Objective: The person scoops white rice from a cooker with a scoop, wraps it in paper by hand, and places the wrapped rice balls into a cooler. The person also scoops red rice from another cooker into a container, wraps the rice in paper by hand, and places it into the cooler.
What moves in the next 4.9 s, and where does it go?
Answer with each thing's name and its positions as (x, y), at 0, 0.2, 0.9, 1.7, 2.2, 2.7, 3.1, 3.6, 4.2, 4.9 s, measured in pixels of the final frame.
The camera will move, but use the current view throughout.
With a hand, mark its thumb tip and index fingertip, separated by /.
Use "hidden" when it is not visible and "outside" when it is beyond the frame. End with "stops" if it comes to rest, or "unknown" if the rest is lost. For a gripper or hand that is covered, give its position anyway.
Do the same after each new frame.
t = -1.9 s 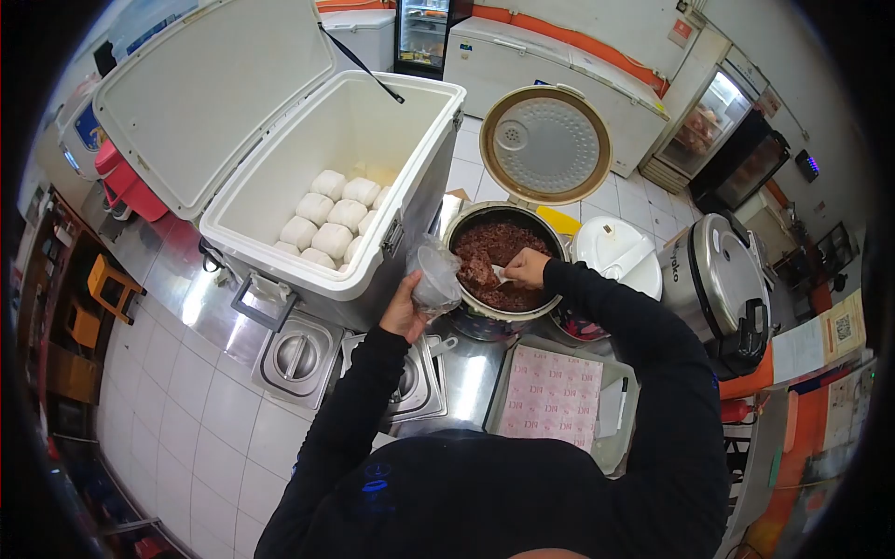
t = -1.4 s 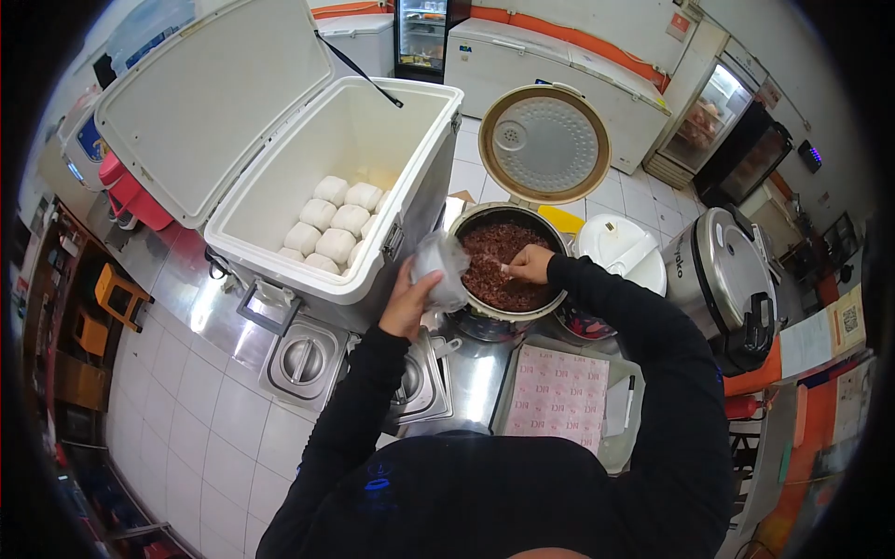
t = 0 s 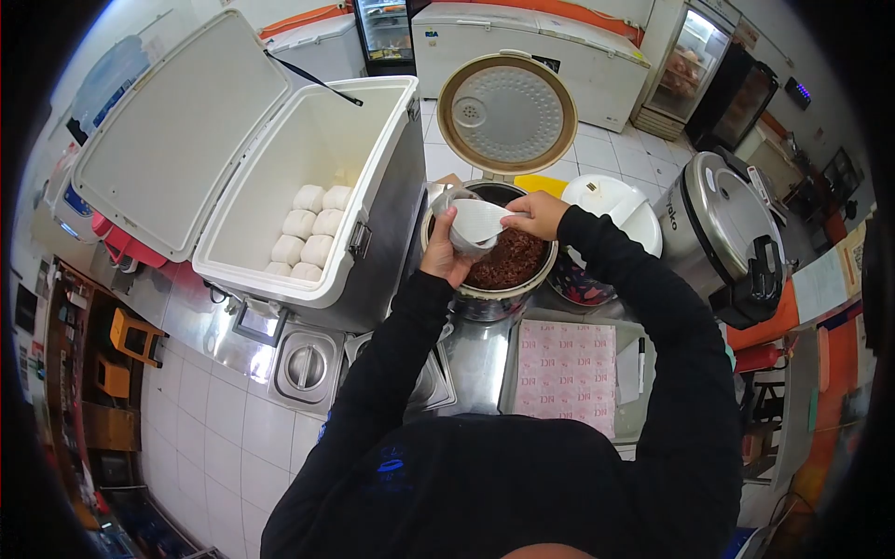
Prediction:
white plastic rice paddle: (487, 219) (489, 185) (468, 252) (476, 204) (482, 212) (485, 239) (469, 228) (503, 249) stops
clear plastic cup mold: (468, 231) (453, 220) (402, 309) (452, 227) (453, 228) (458, 230) (459, 245) (497, 334) (590, 386) (492, 390)
left hand: (447, 206)/(474, 202) (421, 205)/(453, 195) (362, 306)/(399, 288) (423, 213)/(453, 204) (418, 218)/(452, 203) (473, 226)/(457, 205) (427, 220)/(452, 216) (453, 315)/(499, 303) (580, 405)/(593, 378) (537, 402)/(526, 377)
right hand: (504, 221)/(506, 220) (511, 189)/(515, 201) (477, 250)/(482, 248) (498, 223)/(503, 214) (504, 219)/(514, 236) (488, 255)/(507, 267) (490, 235)/(510, 248) (548, 291)/(552, 275) (603, 395)/(596, 384) (599, 431)/(600, 414)

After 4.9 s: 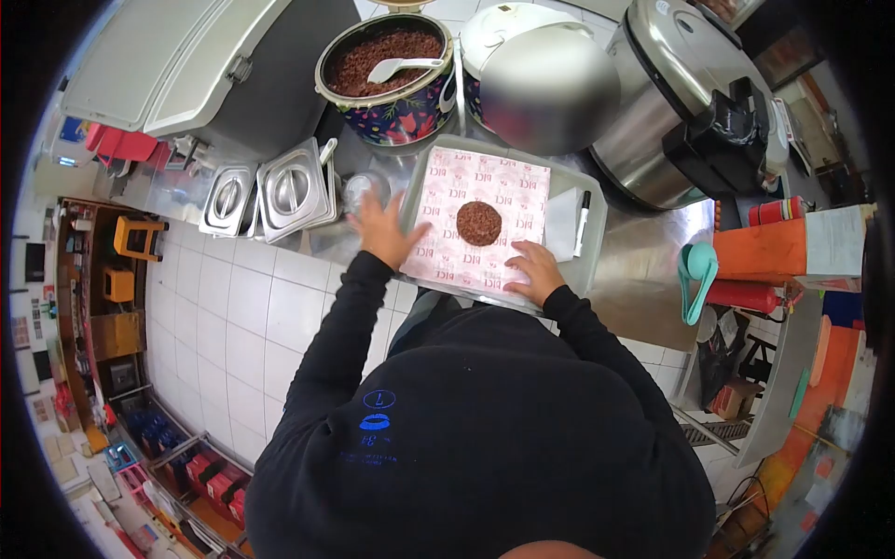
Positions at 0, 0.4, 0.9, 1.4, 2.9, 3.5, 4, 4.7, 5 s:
pink printed paper rice wrap: (480, 224) (480, 220) (479, 215) (477, 208) (470, 233) (471, 240) (468, 225) (469, 235) (471, 233)
left hand: (421, 227)/(403, 193) (442, 281)/(441, 255) (436, 205)/(435, 208) (432, 210)/(427, 207) (438, 256)/(455, 241) (445, 253)/(450, 247) (449, 205)/(446, 191) (451, 232)/(462, 213) (461, 246)/(472, 223)
right hand: (508, 287)/(511, 265) (514, 264)/(515, 263) (497, 264)/(496, 238) (509, 218)/(518, 228) (499, 255)/(492, 251) (492, 259)/(492, 252) (492, 229)/(497, 207) (487, 241)/(500, 237) (488, 221)/(487, 219)

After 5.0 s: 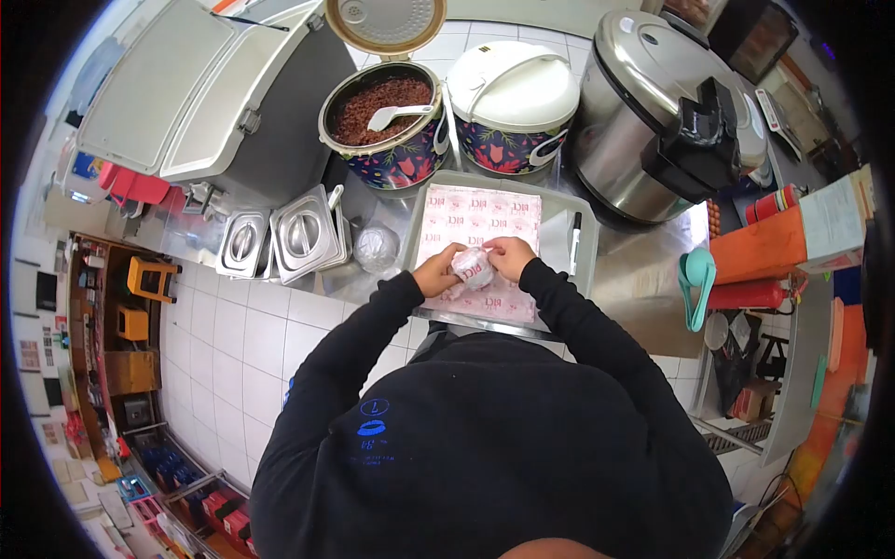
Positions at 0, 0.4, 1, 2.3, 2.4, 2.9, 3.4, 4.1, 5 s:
white plastic rice paddle: (393, 115) (393, 115) (393, 115) (393, 115) (393, 115) (393, 115) (385, 114) (370, 94) (388, 88)
clear plastic cup mold: (375, 247) (375, 247) (375, 247) (375, 247) (375, 247) (375, 247) (387, 240) (391, 226) (309, 137)
pink printed paper rice wrap: (473, 266) (399, 226) (175, 223) hidden hidden hidden hidden hidden hidden
left hand: (464, 278)/(472, 257) (398, 250)/(400, 245) (172, 212)/(163, 214) (186, 164)/(180, 158) (186, 163)/(180, 157) (323, 260)/(322, 238) (397, 257)/(386, 226) (399, 233)/(380, 210) (308, 128)/(295, 122)
right hand: (487, 254)/(487, 252) (376, 244)/(399, 224) (170, 255)/(171, 227) (249, 80)/(262, 68) (231, 76)/(243, 64) (383, 106)/(396, 97) (400, 113)/(410, 99) (373, 92)/(383, 89) (398, 79)/(407, 78)

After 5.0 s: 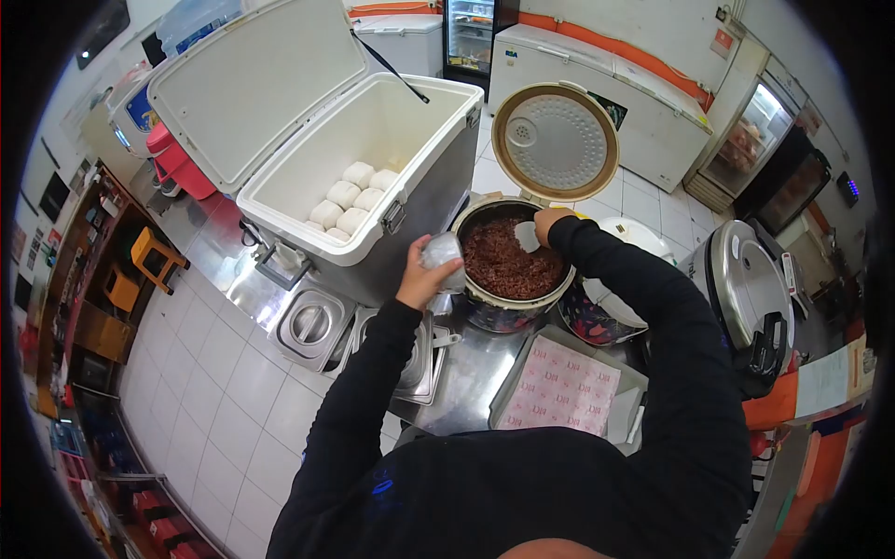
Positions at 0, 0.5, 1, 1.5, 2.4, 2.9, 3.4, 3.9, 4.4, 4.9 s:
white plastic rice paddle: (529, 235) (512, 245) (510, 252) (513, 248) (497, 230) (494, 238) (493, 247) (511, 265) stops
clear plastic cup mold: (443, 260) (446, 255) (499, 252) (494, 236) (484, 243) (481, 240) (477, 246) (497, 326) (565, 410) (569, 402)
left hand: (458, 259)/(432, 235) (459, 248)/(440, 233) (503, 266)/(485, 235) (505, 229)/(479, 218) (476, 228)/(489, 222) (501, 245)/(471, 216) (493, 241)/(468, 220) (482, 327)/(505, 313) (556, 427)/(581, 410) (576, 412)/(581, 386)
right hand: (541, 230)/(547, 230) (512, 248)/(517, 248) (510, 251)/(515, 256) (524, 246)/(533, 250) (517, 242)/(512, 221) (514, 250)/(518, 262) (514, 253)/(521, 275) (564, 298)/(567, 290) (582, 428)/(581, 423) (576, 433)/(580, 423)

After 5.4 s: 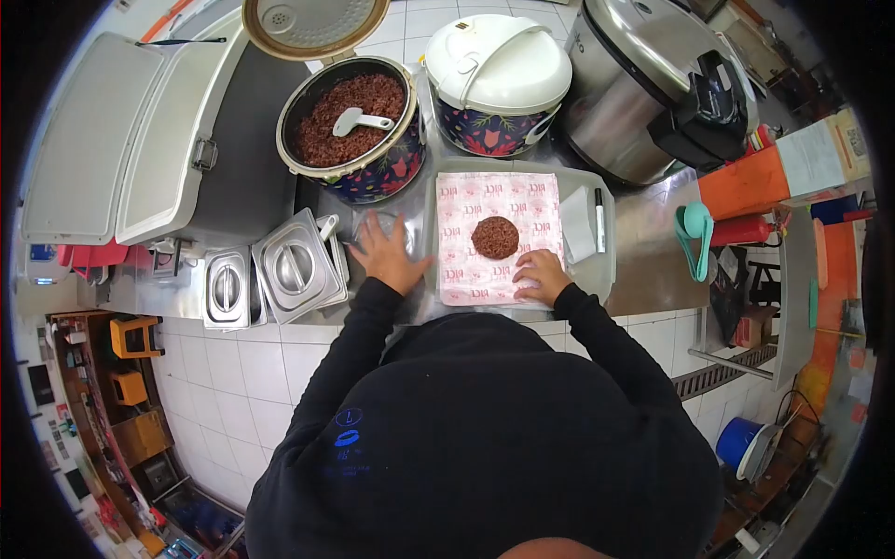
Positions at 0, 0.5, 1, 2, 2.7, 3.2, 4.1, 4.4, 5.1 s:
pink printed paper rice wrap: (498, 238) (498, 240) (498, 230) (488, 243) (496, 262) (492, 266) (491, 267) (493, 269) (369, 226)
left hand: (426, 257)/(403, 221) (473, 315)/(474, 284) (463, 243)/(464, 245) (492, 293)/(506, 270) (478, 293)/(490, 273) (462, 279)/(467, 274) (474, 270)/(467, 266) (475, 269)/(486, 250) (345, 240)/(310, 213)
right hand: (519, 295)/(519, 282) (518, 285)/(518, 280) (539, 240)/(539, 240) (518, 249)/(516, 205) (523, 280)/(518, 274) (521, 286)/(519, 279) (514, 274)/(518, 275) (516, 274)/(522, 271) (316, 213)/(331, 220)

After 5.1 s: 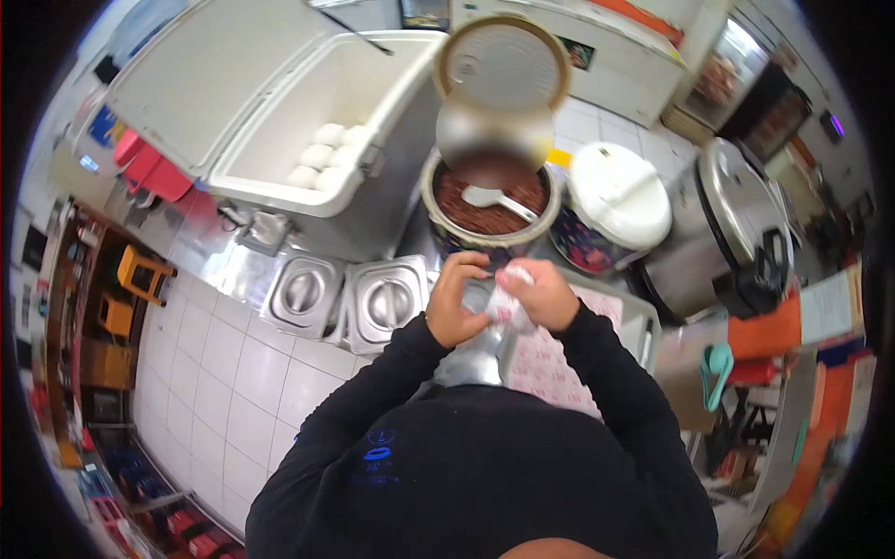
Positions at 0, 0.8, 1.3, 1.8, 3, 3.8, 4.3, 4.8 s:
white plastic rice paddle: (495, 198) hidden hidden hidden (486, 153) (502, 156) (507, 198) (503, 199)
clear plastic cup mold: (475, 298) hidden hidden hidden (462, 304) (425, 255) (420, 221) (418, 210)
pink printed paper rice wrap: (509, 302) (380, 100) (385, 129) (396, 134) (362, 115) stops
left hand: (500, 309)/(486, 275) (253, 171)/(248, 159) (257, 174)/(243, 175) (255, 171)/(243, 170) (486, 330)/(478, 296) (417, 263)/(423, 243) (413, 214)/(416, 201) (426, 198)/(415, 187)
right hand: (499, 279)/(499, 288) (347, 96)/(367, 94) (365, 122)/(375, 119) (391, 123)/(388, 121) (514, 158)/(515, 155) (511, 152)/(521, 142) (501, 186)/(509, 185) (498, 192)/(503, 197)

